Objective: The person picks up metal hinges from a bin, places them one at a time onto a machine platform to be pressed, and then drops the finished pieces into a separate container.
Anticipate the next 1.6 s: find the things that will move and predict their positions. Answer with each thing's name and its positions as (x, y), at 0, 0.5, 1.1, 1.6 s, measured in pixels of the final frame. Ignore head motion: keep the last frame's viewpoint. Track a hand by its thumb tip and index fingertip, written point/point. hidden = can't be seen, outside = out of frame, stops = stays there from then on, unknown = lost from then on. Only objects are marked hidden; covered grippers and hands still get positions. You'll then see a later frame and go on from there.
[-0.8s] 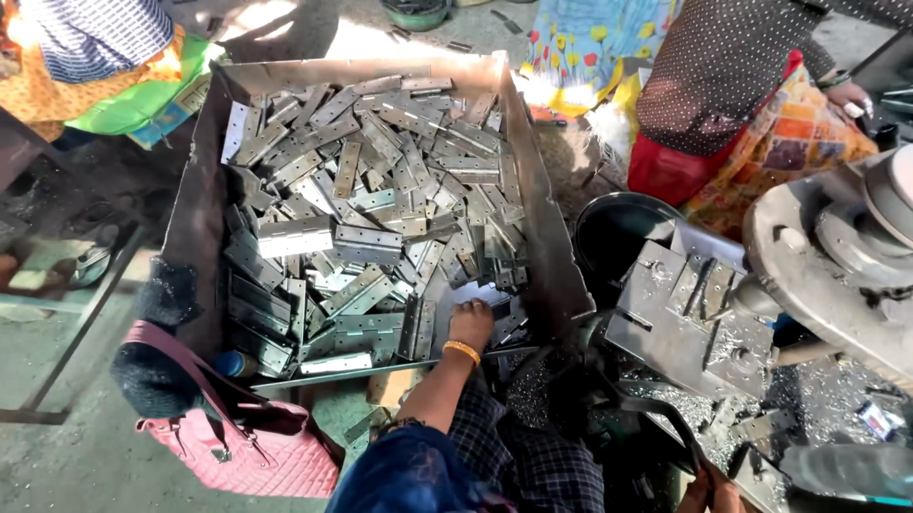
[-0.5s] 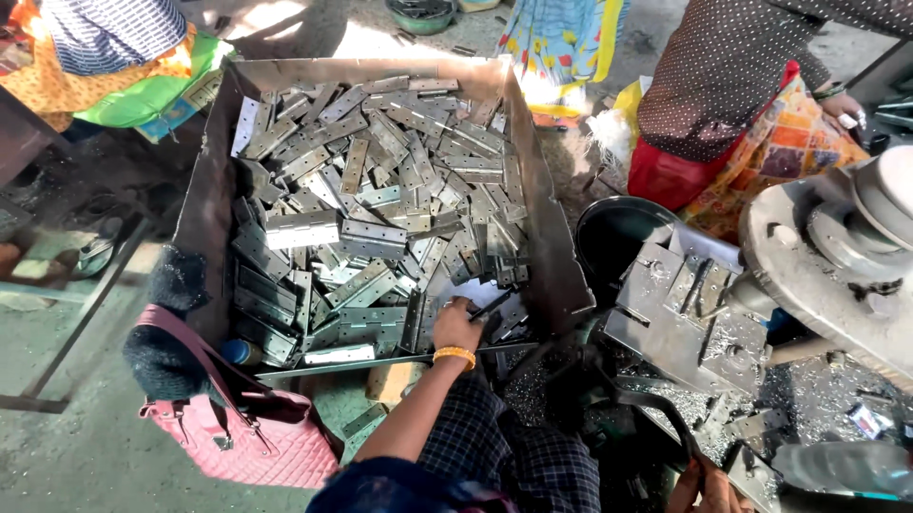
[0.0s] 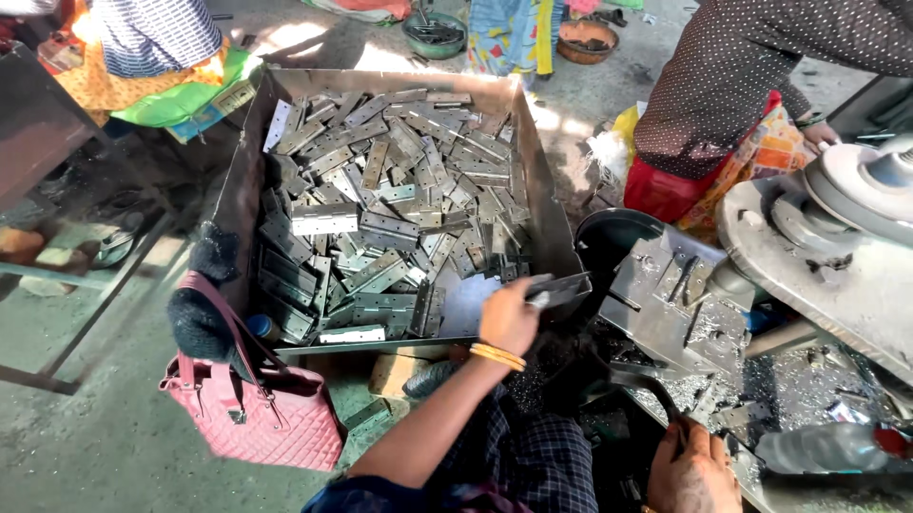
steel hinge: (555, 291) (626, 316) stops
curved dark metal machine lever: (658, 390) (666, 400) (652, 433) (661, 428)
left hand: (544, 298)/(546, 276) (654, 353)/(657, 336) (649, 348)/(644, 353) (659, 332)/(652, 334)
right hand: (666, 431)/(682, 425) (679, 427)/(682, 434) (644, 472)/(663, 478) (654, 465)/(673, 470)

